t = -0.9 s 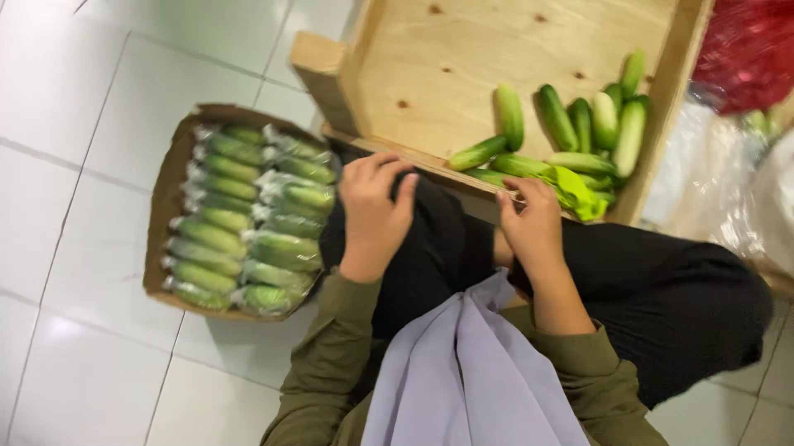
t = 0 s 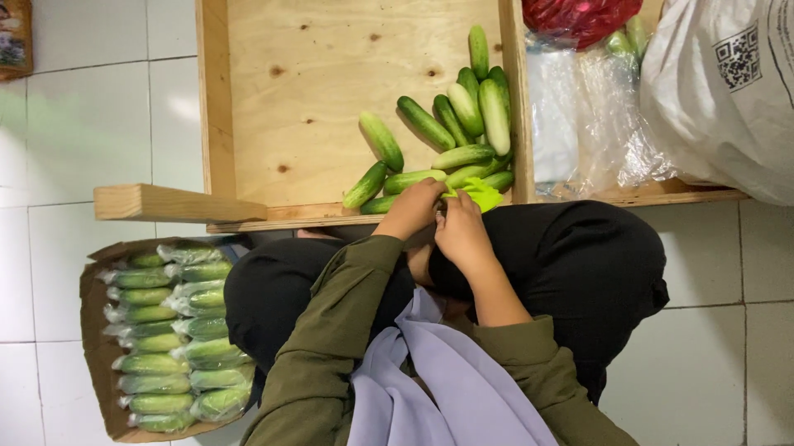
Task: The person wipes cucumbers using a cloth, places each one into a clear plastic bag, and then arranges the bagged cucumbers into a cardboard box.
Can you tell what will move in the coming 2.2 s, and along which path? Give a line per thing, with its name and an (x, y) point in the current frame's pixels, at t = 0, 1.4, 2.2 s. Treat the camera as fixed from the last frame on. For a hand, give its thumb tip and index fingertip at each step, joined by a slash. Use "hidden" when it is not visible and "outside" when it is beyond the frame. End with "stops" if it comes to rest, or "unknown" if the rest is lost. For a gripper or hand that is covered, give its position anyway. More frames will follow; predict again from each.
bright green cloth: (476, 195) (434, 210) (385, 230)
pale green cucumber: (463, 156) (440, 137) (405, 179)
left hand: (435, 203)/(446, 191) (449, 145)/(426, 128) (388, 178)/(401, 189)
right hand: (439, 218)/(445, 200) (434, 220)/(439, 206) (389, 225)/(397, 189)

